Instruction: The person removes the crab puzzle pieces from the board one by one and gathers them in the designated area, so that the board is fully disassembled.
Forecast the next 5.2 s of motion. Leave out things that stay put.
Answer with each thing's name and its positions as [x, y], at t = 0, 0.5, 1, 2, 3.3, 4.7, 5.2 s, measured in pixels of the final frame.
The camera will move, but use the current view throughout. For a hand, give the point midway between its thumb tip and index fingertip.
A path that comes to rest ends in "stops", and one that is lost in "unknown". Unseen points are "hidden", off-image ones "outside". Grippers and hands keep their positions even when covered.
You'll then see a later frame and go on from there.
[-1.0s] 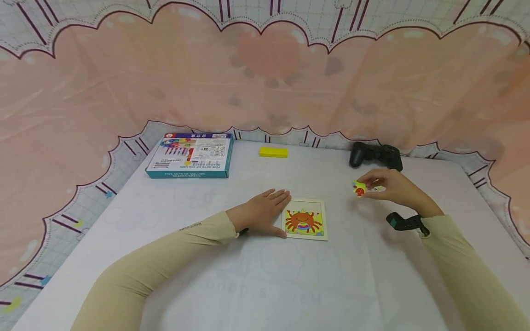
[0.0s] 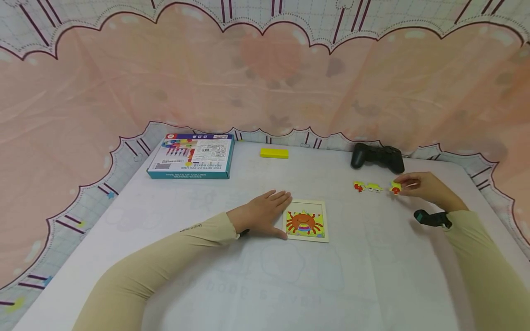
right hand: [389, 188] [386, 191] [383, 190] [371, 189] [380, 191] [298, 210] [289, 218]

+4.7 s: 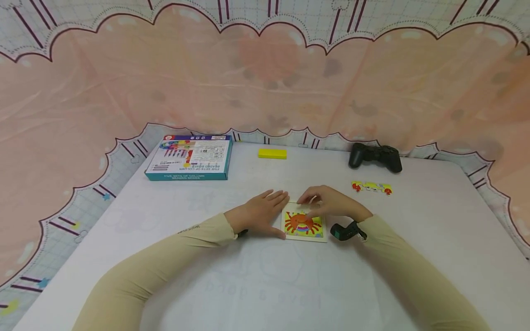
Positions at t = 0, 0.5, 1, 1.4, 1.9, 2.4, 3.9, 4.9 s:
right hand: [296, 211] [288, 219] stops

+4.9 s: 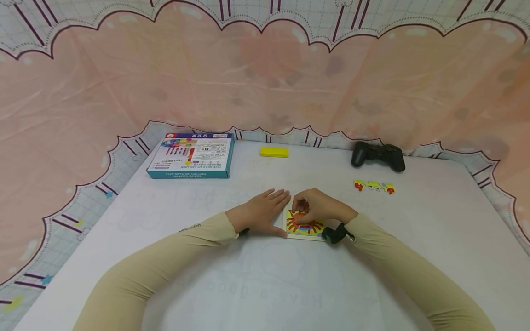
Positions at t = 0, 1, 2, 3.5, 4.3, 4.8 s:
yellow puzzle piece with orange crab legs: [296, 214] [306, 212] [363, 195] stops
right hand: [289, 218] [302, 211] [360, 197] stops

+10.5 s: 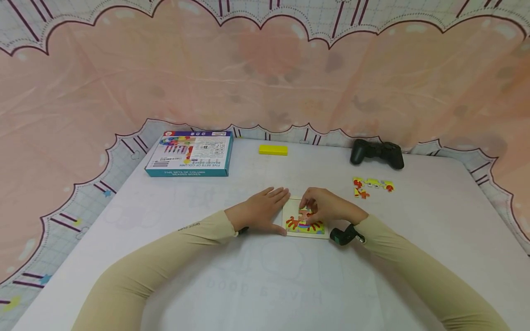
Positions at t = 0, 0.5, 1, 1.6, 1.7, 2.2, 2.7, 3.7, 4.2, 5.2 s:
orange puzzle piece with crab face: [305, 215] [306, 215] [306, 215] [306, 213] [306, 214] [306, 214] [306, 213] [349, 199] [376, 196] [374, 196]
right hand: [297, 216] [297, 216] [298, 216] [297, 216] [297, 216] [298, 215] [297, 214] [343, 199] [372, 197] [373, 197]

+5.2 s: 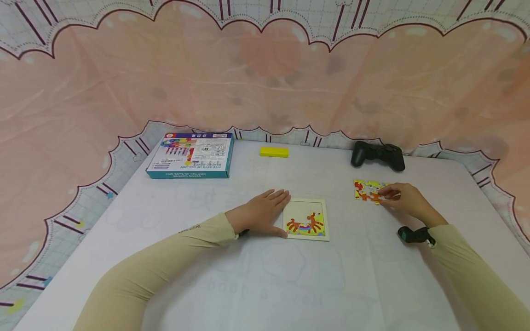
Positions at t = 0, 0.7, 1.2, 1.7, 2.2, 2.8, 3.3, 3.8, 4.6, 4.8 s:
right hand: [374, 199] [373, 199] [371, 196] [329, 206] [311, 218] stops

